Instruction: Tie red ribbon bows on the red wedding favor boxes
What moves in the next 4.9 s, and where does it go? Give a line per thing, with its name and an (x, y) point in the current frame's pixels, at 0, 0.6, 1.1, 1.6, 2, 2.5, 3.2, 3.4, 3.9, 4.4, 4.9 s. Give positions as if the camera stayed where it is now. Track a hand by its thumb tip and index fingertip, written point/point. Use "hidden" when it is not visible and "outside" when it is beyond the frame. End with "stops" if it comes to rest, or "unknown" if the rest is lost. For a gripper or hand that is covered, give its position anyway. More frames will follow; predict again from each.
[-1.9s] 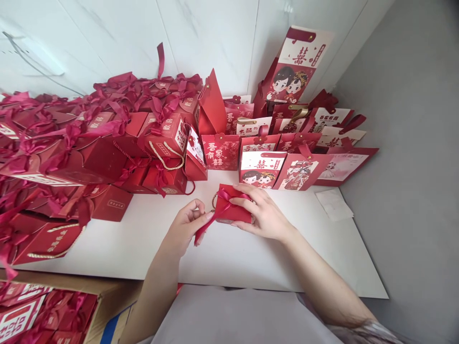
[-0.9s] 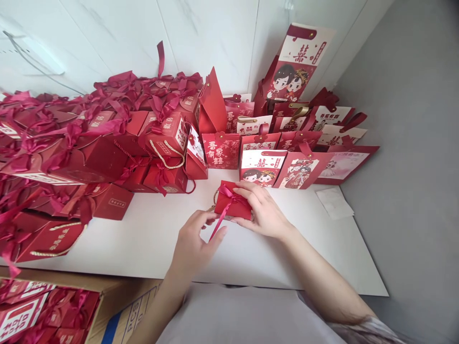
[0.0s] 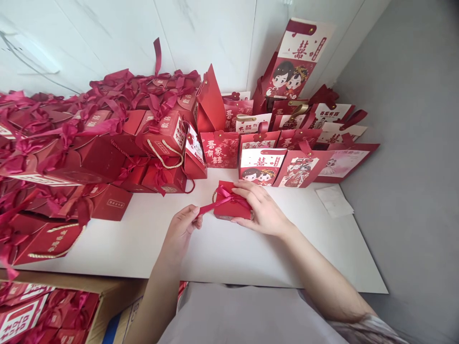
left hand: (199, 207)/(198, 220) (201, 188)/(202, 184) (233, 197)/(233, 198) (229, 200)/(231, 201) (215, 188)/(217, 185) (215, 199)/(223, 186) (221, 195)/(224, 194) (218, 191)/(220, 187) (222, 196)/(226, 189) (218, 191)/(222, 183) (217, 191)/(221, 181)
right hand: (232, 222)/(231, 190) (257, 184)/(253, 186) (245, 188)/(249, 198) (247, 187)/(254, 196) (255, 183)/(253, 189) (249, 197)/(247, 181) (243, 193)/(240, 186) (243, 193)/(239, 186) (243, 193)/(237, 187) (245, 190)/(240, 186) (247, 192)/(241, 185)

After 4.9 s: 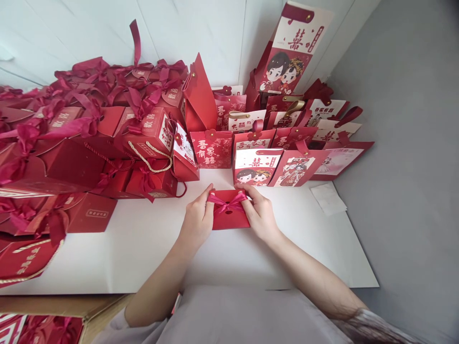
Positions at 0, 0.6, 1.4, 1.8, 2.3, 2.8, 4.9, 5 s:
red favor box with gold emblem, bow and rope handles: (230, 210) (230, 210) (231, 211) (231, 209) (229, 209) (213, 189) (204, 191) (203, 189)
left hand: (210, 196)/(215, 184) (210, 196)/(214, 184) (215, 194)/(219, 188) (216, 194)/(218, 186) (217, 229)/(215, 184) (214, 210)/(202, 177) unknown
right hand: (242, 196)/(236, 188) (243, 196)/(236, 187) (242, 194)/(237, 186) (244, 192)/(239, 187) (251, 235)/(247, 177) (246, 212)/(247, 172) (233, 226)/(236, 186) (231, 229)/(235, 187)

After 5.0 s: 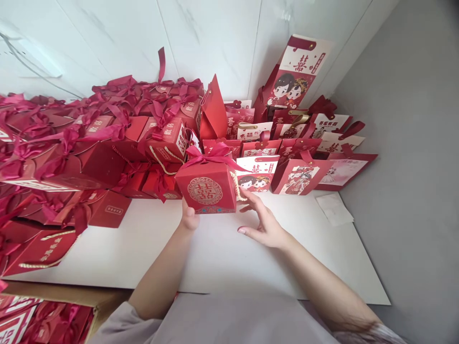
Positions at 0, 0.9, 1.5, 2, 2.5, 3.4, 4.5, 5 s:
red favor box with gold emblem, bow and rope handles: (213, 190) (207, 176) (214, 180) (223, 179) (230, 204) (228, 189) (230, 189) (226, 189)
right hand: (238, 230)/(243, 190) (240, 212)/(245, 183) (235, 207)/(237, 185) (243, 212)/(242, 183) (248, 209)/(240, 189) (243, 210)/(243, 181) (246, 205)/(242, 185) (240, 211)/(246, 181)

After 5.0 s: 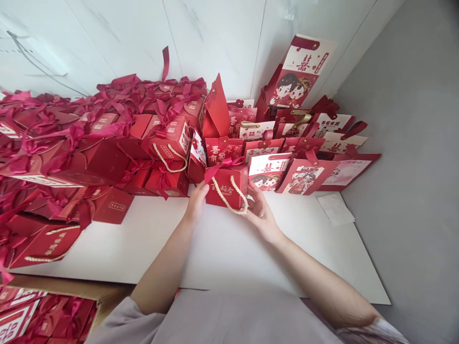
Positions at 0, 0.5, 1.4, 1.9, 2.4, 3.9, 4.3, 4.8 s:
red favor box with gold emblem, bow and rope handles: (227, 186) (225, 186) (222, 185) (212, 182) (221, 182) (222, 181) (219, 183) (232, 212)
left hand: (208, 183)/(216, 178) (207, 188)/(210, 177) (201, 183)/(211, 178) (189, 179)/(206, 173) (192, 177)/(218, 179) (208, 183)/(233, 186) (204, 183)/(229, 186) (217, 233)/(224, 189)
right hand: (242, 209)/(247, 179) (249, 206)/(246, 184) (247, 198)/(239, 188) (246, 210)/(241, 187) (258, 220)/(254, 184) (251, 218)/(245, 188) (252, 220)/(241, 194) (275, 201)/(257, 192)

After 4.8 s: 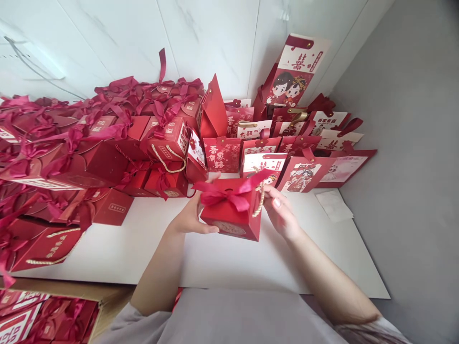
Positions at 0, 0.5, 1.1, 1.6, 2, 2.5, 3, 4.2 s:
red favor box with gold emblem, bow and rope handles: (231, 210) (231, 199) (231, 199) (236, 201) (232, 207) (236, 209) (238, 210) (215, 202)
left hand: (217, 232)/(222, 188) (220, 222)/(222, 187) (196, 187)/(200, 174) (186, 191)/(185, 187) (195, 192)/(197, 191) (238, 217)/(231, 183) (231, 203)/(228, 186) (223, 195)/(216, 174)
right hand: (272, 199)/(255, 191) (271, 183)/(271, 187) (280, 179)/(280, 182) (290, 177)/(293, 176) (277, 183)/(277, 182) (290, 212)/(290, 192) (281, 210)/(286, 197) (248, 249)/(234, 237)

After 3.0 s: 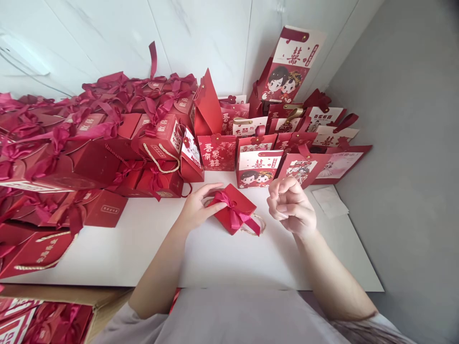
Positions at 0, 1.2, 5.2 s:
red favor box with gold emblem, bow and rope handles: (234, 209) (210, 202) hidden
left hand: (226, 203)/(224, 185) (218, 195)/(211, 173) (9, 254)/outside
right hand: (277, 208)/(282, 195) (244, 249)/(229, 237) (233, 225)/(233, 227)

